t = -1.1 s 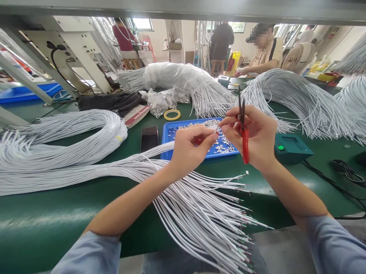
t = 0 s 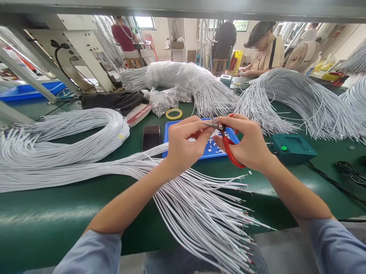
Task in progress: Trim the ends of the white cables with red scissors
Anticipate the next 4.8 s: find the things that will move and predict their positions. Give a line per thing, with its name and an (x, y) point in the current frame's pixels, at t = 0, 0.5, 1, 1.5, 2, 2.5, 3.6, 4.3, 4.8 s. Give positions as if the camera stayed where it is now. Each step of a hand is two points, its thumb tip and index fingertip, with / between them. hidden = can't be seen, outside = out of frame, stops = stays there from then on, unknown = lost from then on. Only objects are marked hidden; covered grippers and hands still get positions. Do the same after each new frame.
red-handled scissors: (225, 135) (228, 134) (252, 120) (251, 126) (251, 130) (256, 126) (228, 126) (230, 123) (237, 115)
white cable: (210, 128) (207, 122) (222, 132) (222, 135) (223, 135) (221, 132) (247, 188) hidden hidden
left hand: (218, 130)/(221, 131) (210, 120)/(211, 126) (228, 135)/(226, 148) (227, 135)/(225, 148) (225, 138)/(221, 143) (226, 134)/(224, 148) (251, 191)/(246, 197) (190, 142)/(191, 142) (192, 138)/(192, 139)
right hand: (215, 138)/(209, 124) (219, 135)/(212, 125) (227, 124)/(229, 113) (221, 135)/(227, 121) (224, 136)/(228, 122) (227, 132)/(231, 120) (221, 126)/(215, 120) (226, 121)/(220, 116) (231, 114)/(227, 109)

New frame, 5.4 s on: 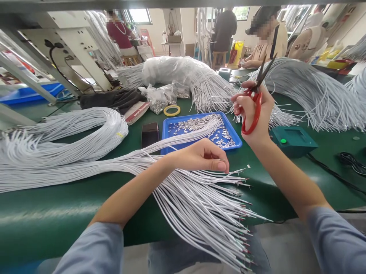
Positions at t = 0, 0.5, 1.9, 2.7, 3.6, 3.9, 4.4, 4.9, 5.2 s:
red-handled scissors: (255, 98) (237, 114) (237, 118) (218, 129) (227, 123) (242, 117) (240, 125) (240, 127) (239, 119)
white cable: (229, 172) (210, 124) (210, 126) (200, 120) (179, 119) (213, 125) (213, 128) (213, 127) (212, 125)
left hand: (232, 169)/(226, 179) (213, 129)/(214, 131) (219, 128)/(216, 134) (211, 117)/(208, 132) (186, 103)/(192, 109) (216, 128)/(215, 132) (217, 131)/(214, 135) (217, 131)/(209, 133) (209, 126)/(211, 138)
right hand: (236, 97)/(241, 89) (215, 117)/(217, 106) (210, 122)/(217, 112) (209, 132)/(203, 120) (212, 122)/(210, 119) (215, 121)/(220, 111) (217, 128)/(221, 120) (218, 127)/(221, 117) (216, 121)/(220, 113)

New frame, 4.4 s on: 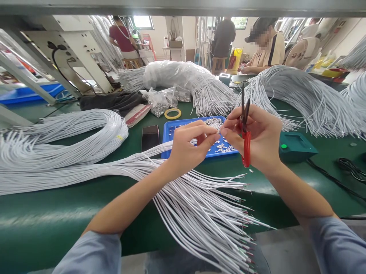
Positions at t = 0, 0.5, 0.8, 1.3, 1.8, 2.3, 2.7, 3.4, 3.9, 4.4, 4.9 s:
red-handled scissors: (245, 130) (246, 132) (245, 124) (244, 127) (232, 116) (230, 120) (235, 112) (266, 103) (256, 118) (256, 123) (255, 128)
white cable: (218, 132) (218, 132) (217, 129) (217, 130) (232, 165) hidden hidden hidden hidden hidden hidden
white cable: hidden hidden hidden hidden hidden hidden (197, 138) (232, 144) (220, 129) stops
left hand: (221, 136)/(219, 139) (221, 135)/(213, 137) (214, 131)/(215, 142) (221, 135)/(215, 137) (234, 167)/(229, 173) (216, 156)/(212, 158) (191, 145)/(192, 146) (236, 153)/(226, 165) (225, 135)/(224, 139) (225, 138)/(226, 141) (228, 137)/(221, 141)
right hand: (222, 132)/(227, 125) (223, 131)/(226, 122) (221, 126)/(226, 118) (218, 130)/(225, 120) (222, 120)/(221, 113) (224, 119)/(223, 115) (226, 112)/(227, 107) (249, 96)/(257, 91) (230, 119)/(232, 111) (226, 129)/(233, 116) (227, 127)/(235, 118)

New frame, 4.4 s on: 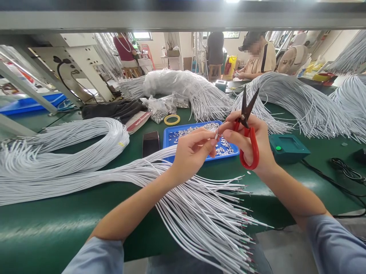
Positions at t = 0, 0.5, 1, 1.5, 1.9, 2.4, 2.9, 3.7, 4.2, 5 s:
red-handled scissors: (246, 129) (246, 134) (241, 136) (243, 131) (232, 137) (224, 141) (223, 141) (248, 135) (243, 140) (246, 133)
white cable: (216, 135) (216, 136) (216, 136) (215, 135) (205, 129) (207, 135) (207, 136) (212, 137) (218, 142) (216, 139)
left hand: (221, 143)/(222, 145) (223, 142)/(217, 145) (222, 143)/(220, 145) (221, 140)/(221, 140) (210, 132)/(213, 132) (211, 137)/(219, 134) (212, 137)/(217, 137) (216, 140)/(215, 142) (224, 148)/(221, 148) (226, 145)/(217, 147)
right hand: (221, 134)/(227, 123) (222, 133)/(229, 125) (216, 136)/(224, 128) (220, 131)/(224, 123) (218, 138)/(215, 127) (216, 143)/(207, 132) (214, 145)/(207, 133) (223, 138)/(225, 126) (221, 142)/(220, 130) (219, 138)/(225, 126)

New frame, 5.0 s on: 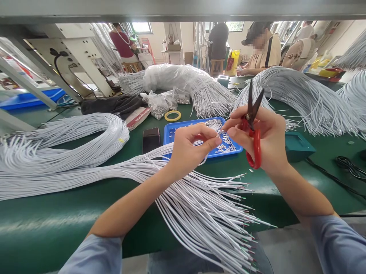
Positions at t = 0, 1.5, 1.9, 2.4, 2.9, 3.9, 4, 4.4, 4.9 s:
red-handled scissors: (252, 128) (230, 119) (236, 112) (259, 95) (257, 101) (248, 130) (242, 134) (240, 133) (240, 130)
white cable: hidden hidden (196, 139) (199, 135) (260, 192) (217, 134) (217, 135) (219, 137) (215, 130)
left hand: (229, 141)/(220, 143) (191, 146)/(195, 148) (191, 142)/(193, 142) (201, 134)/(199, 143) (255, 194)/(257, 200) (228, 139)/(217, 140) (228, 139)/(217, 139) (232, 140)/(217, 142) (225, 135)/(220, 136)
right hand: (223, 133)/(229, 121) (224, 116)/(223, 113) (229, 110)/(229, 108) (243, 95)/(247, 93) (240, 99)/(246, 96) (223, 130)/(231, 120) (222, 132)/(227, 123) (219, 131)/(226, 127) (220, 129)/(223, 121)

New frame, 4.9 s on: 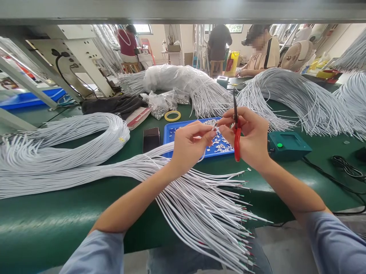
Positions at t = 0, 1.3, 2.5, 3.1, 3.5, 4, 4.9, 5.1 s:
red-handled scissors: (237, 129) (225, 132) (237, 131) (236, 131) (239, 130) (227, 130) (240, 104) (241, 109)
white cable: (214, 129) (200, 121) (216, 134) (217, 135) (220, 136) (246, 191) hidden hidden
left hand: (223, 134)/(218, 134) (207, 123)/(206, 125) (229, 140)/(220, 140) (224, 135)/(220, 142) (227, 139)/(220, 152) (251, 202)/(246, 205) (196, 140)/(192, 142) (202, 137)/(193, 140)
right hand: (218, 128)/(222, 121) (217, 133)/(212, 125) (218, 134)/(221, 126) (222, 132)/(224, 125) (222, 133)/(224, 126) (218, 120)/(218, 121) (232, 107)/(234, 103) (234, 103)/(230, 102)

